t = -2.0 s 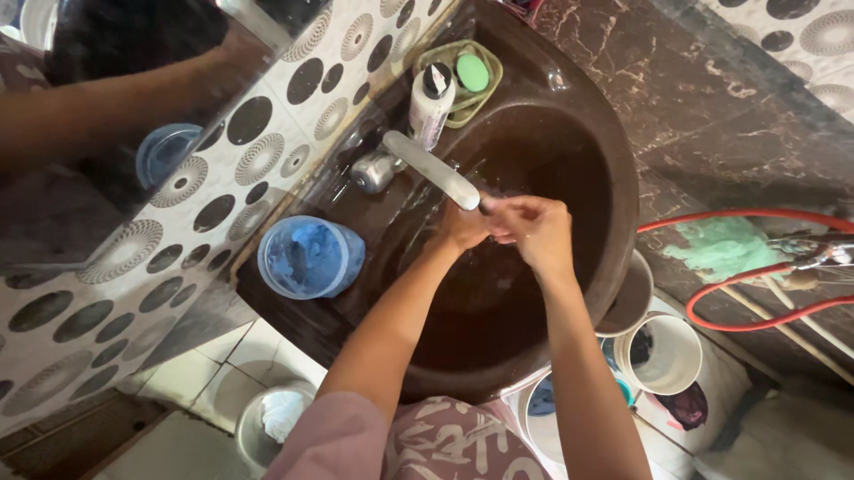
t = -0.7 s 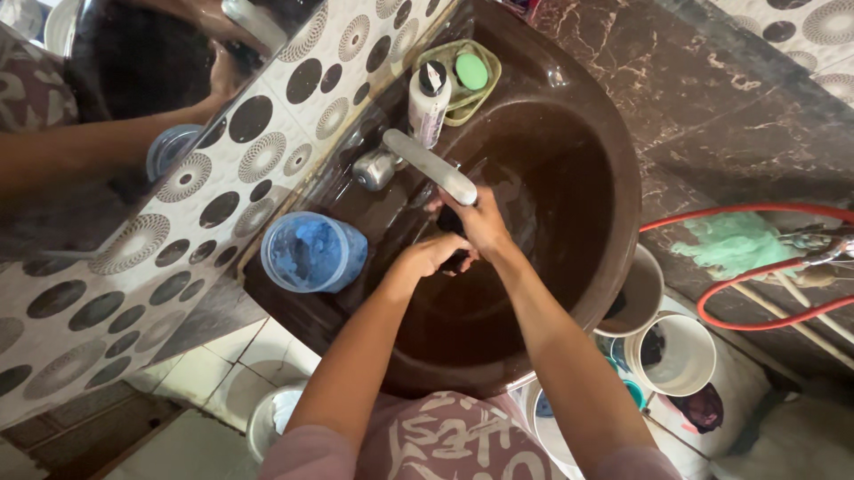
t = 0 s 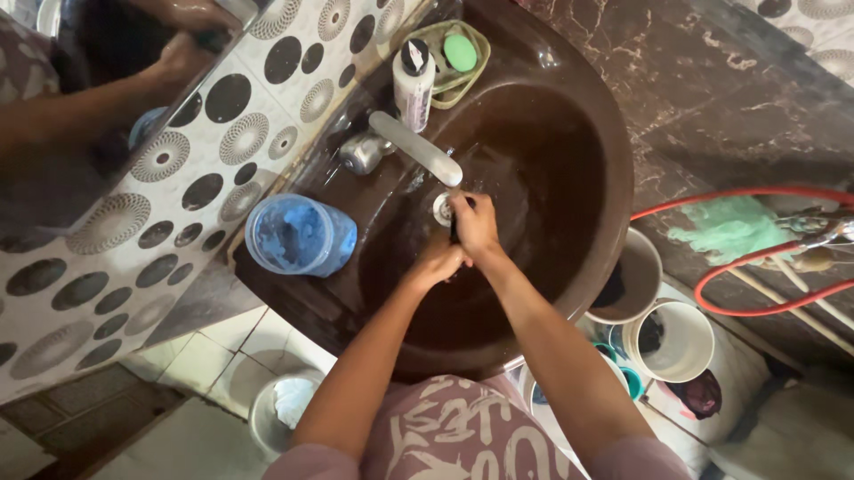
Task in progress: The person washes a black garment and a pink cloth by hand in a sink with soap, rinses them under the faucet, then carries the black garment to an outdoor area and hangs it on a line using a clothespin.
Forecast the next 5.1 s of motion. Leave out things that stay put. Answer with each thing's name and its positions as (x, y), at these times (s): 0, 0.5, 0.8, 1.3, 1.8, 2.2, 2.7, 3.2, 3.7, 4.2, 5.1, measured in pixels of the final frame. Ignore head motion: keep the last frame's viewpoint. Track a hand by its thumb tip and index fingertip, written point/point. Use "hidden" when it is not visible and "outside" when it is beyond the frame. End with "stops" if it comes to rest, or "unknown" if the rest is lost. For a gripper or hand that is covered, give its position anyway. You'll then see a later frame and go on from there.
black underwear: (455, 229) (473, 256) (481, 266) (471, 267) (446, 276) (418, 264) (362, 295) (371, 290) (389, 273) (477, 337) outside
chrome faucet knob: (359, 155) (359, 155) (359, 155) (359, 155) (359, 155) (359, 155) (358, 148) (361, 157) (363, 151) (360, 176) hidden
left hand: (464, 254)/(460, 254) (480, 285)/(475, 297) (487, 280)/(474, 281) (465, 288)/(461, 274) (430, 301)/(430, 285) (402, 302)/(389, 280) (344, 325)/(329, 301) (369, 321)/(347, 309) (392, 310)/(367, 295) (481, 355)/(467, 326) outside
right hand: (451, 198)/(450, 209) (480, 235)/(462, 216) (483, 191)/(478, 220) (484, 213)/(488, 235) (480, 225)/(475, 242) (477, 228)/(464, 237) (352, 125)/(352, 135) (381, 124)/(355, 148) (387, 125)/(377, 150) (493, 342)/(530, 307) outside

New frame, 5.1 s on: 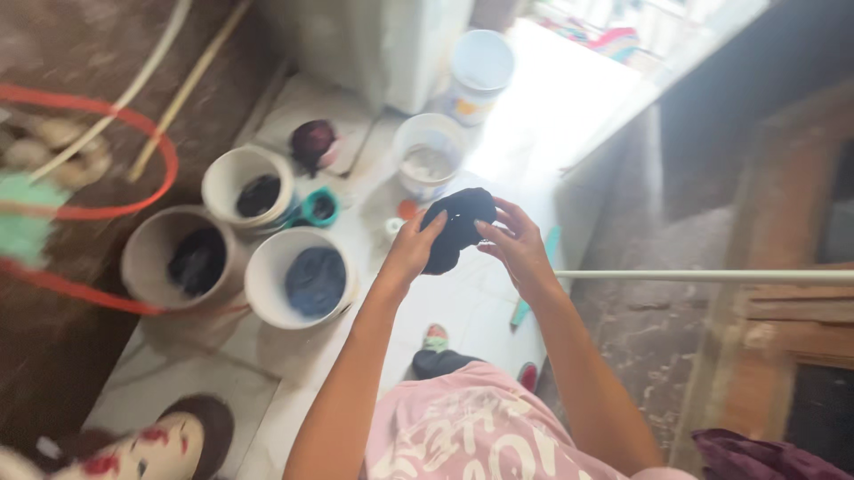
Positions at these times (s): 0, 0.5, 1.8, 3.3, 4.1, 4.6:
black underwear: (456, 227) (604, 102) outside outside outside outside
left hand: (447, 210)/(452, 205) (569, 75)/(566, 92) outside outside outside outside
right hand: (482, 224)/(488, 200) (642, 115)/(634, 110) outside outside outside outside

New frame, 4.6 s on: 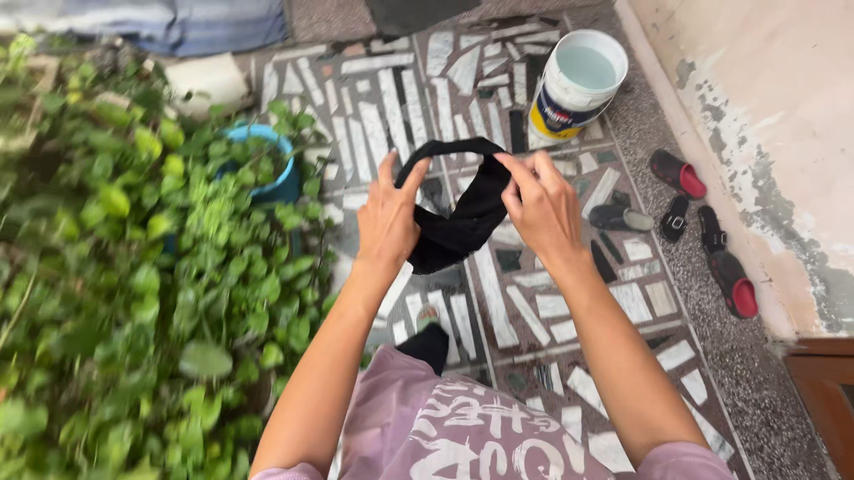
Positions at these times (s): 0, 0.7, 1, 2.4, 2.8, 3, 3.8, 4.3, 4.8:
black underwear: (456, 220) outside outside outside outside outside outside outside outside
left hand: (397, 216)/(421, 160) outside outside outside outside outside outside outside outside
right hand: (512, 186)/(499, 160) outside outside outside outside outside outside outside outside

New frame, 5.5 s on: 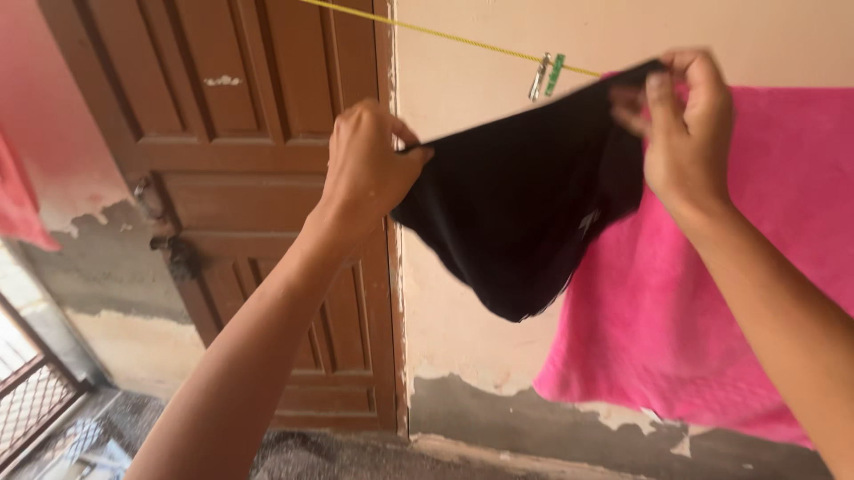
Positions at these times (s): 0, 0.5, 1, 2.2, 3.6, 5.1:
black underwear: (523, 200) (459, 64) (447, 118) (469, 105) hidden hidden
left hand: (424, 159)/(411, 151) (369, 3)/(369, 5) (363, 61)/(348, 46) (393, 186)/(394, 183) unknown
right hand: (653, 73)/(649, 72) outside (451, 58)/(438, 61) (445, 219)/(443, 185) unknown

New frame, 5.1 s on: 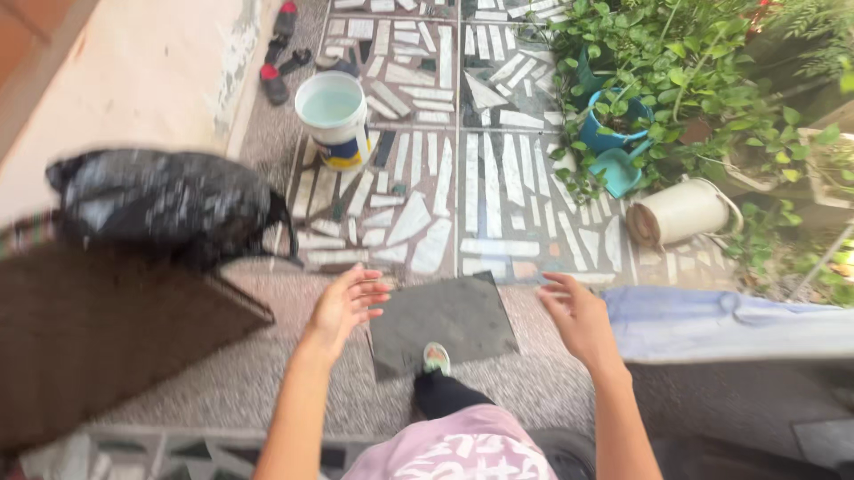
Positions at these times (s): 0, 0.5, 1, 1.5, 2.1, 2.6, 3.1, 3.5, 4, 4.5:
left hand: (356, 270)/(380, 277) (362, 100)/(381, 111) outside outside outside outside outside outside outside outside
right hand: (548, 291)/(551, 277) (492, 60)/(493, 59) outside outside outside outside outside outside outside outside

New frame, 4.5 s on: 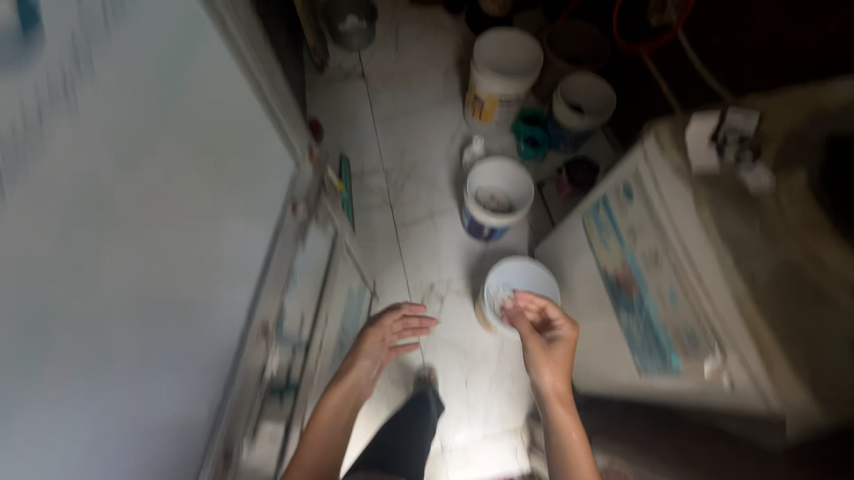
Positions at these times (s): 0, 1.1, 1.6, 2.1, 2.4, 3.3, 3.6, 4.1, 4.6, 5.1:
left hand: (402, 305)/(426, 313) outside outside outside outside outside outside outside outside outside
right hand: (509, 306)/(514, 295) outside outside outside outside outside outside outside outside outside

